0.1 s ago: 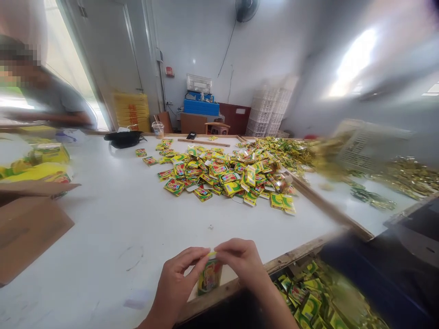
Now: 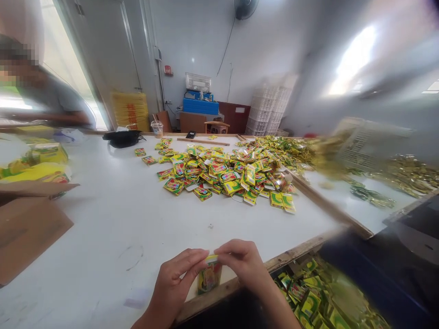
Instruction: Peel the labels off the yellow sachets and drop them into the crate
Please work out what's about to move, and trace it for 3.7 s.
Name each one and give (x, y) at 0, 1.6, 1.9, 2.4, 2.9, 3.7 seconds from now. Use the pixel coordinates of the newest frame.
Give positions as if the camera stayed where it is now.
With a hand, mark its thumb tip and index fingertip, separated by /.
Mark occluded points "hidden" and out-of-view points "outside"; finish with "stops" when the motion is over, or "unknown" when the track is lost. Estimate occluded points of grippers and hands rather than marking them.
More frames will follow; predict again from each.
yellow-green sachet box: hidden (235, 211) (217, 265) (203, 269) (202, 279) (201, 270)
right hand: (218, 258)/(215, 255) (245, 202)/(242, 204) (221, 240)/(216, 240) (214, 248)/(208, 243) (216, 270)/(208, 259) (208, 248)/(206, 248)

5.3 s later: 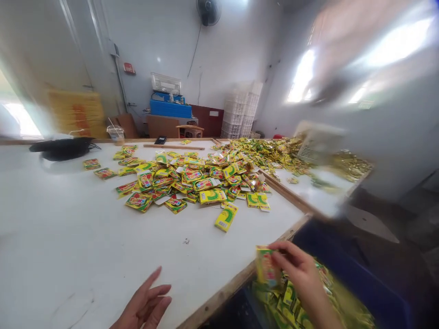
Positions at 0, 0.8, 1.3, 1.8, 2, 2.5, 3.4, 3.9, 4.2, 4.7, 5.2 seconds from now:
yellow-green sachet box: (226, 218) (170, 297) (168, 300) (171, 312) (169, 314) (173, 311) (196, 295) hidden hidden hidden hidden
yellow-green sachet box: (212, 196) (212, 196) (212, 196) (212, 196) (212, 196) (212, 196) (212, 196) (208, 198) (184, 249) (169, 310) (168, 312)
right hand: (269, 255)/(265, 251) (171, 295)/(175, 257) unknown

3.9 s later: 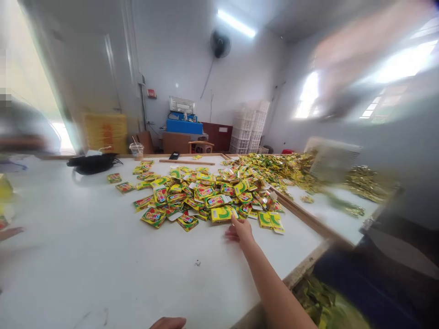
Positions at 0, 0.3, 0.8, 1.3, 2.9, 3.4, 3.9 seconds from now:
yellow-green sachet box: (223, 214) (201, 269) outside outside hidden hidden hidden
yellow-green sachet box: (276, 222) (276, 222) (276, 222) (276, 222) (279, 220) (199, 309) (193, 317)
right hand: (235, 213)/(233, 219) (212, 253)/(219, 263) (199, 303)/(194, 310) (190, 297)/(186, 302) (277, 221)/(273, 221) (199, 290)/(194, 291) (201, 300)/(199, 292)

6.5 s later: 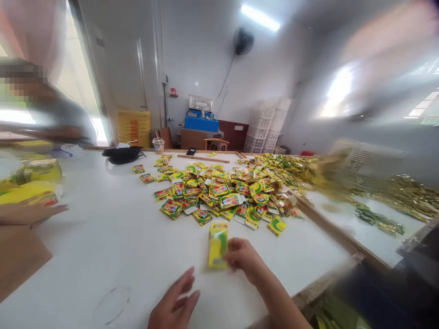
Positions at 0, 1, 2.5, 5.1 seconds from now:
yellow-green sachet box: (218, 247) (200, 321) outside hidden
yellow-green sachet box: (252, 218) (252, 218) (252, 218) (242, 252)
left hand: (198, 287)/(193, 268) (203, 304)/(187, 288) (201, 313)/(194, 283) (202, 296)/(203, 277)
right hand: (221, 252)/(224, 247) (212, 301)/(215, 285) (207, 317)/(202, 291) (256, 248)/(252, 250)

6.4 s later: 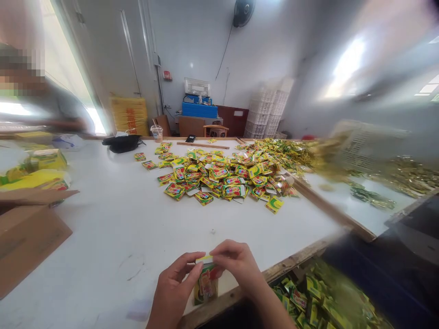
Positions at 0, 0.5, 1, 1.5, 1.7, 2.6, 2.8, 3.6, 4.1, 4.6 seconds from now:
yellow-green sachet box: (234, 191) (234, 191) (234, 191) (218, 220) (211, 266) (208, 284) (208, 282) (209, 289) (211, 287) (207, 284)
left hand: (203, 263)/(205, 254) (204, 282)/(212, 267) unknown
right hand: (213, 257)/(212, 255) (212, 274)/(209, 271) (295, 233)/(295, 228) (224, 218)/(229, 219) (217, 264)/(220, 253) (213, 261)/(212, 261) (215, 257)/(213, 251) (223, 288)/(214, 290) (227, 284)/(225, 286) (221, 283)/(220, 290)

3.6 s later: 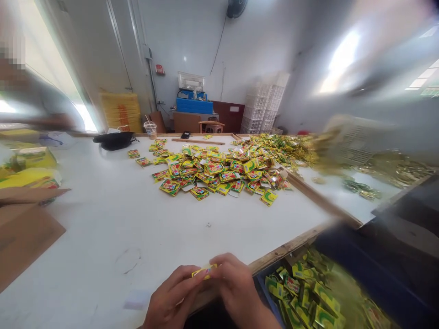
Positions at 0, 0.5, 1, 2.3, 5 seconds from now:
yellow-green sachet box: (224, 187) (224, 187) (224, 187) (222, 240) hidden
pile of yellow sachet boxes: (211, 172) (211, 172) (211, 172) (211, 172) (218, 205)
left hand: (198, 288)/(210, 274) (198, 278)/(204, 264) (195, 281)/(206, 263) (203, 255)/(202, 242) (180, 183)/(177, 181)
right hand: (217, 276)/(209, 278) (221, 272)/(219, 274) (215, 271)/(214, 278) (231, 236)/(230, 224) (259, 177)/(259, 175)

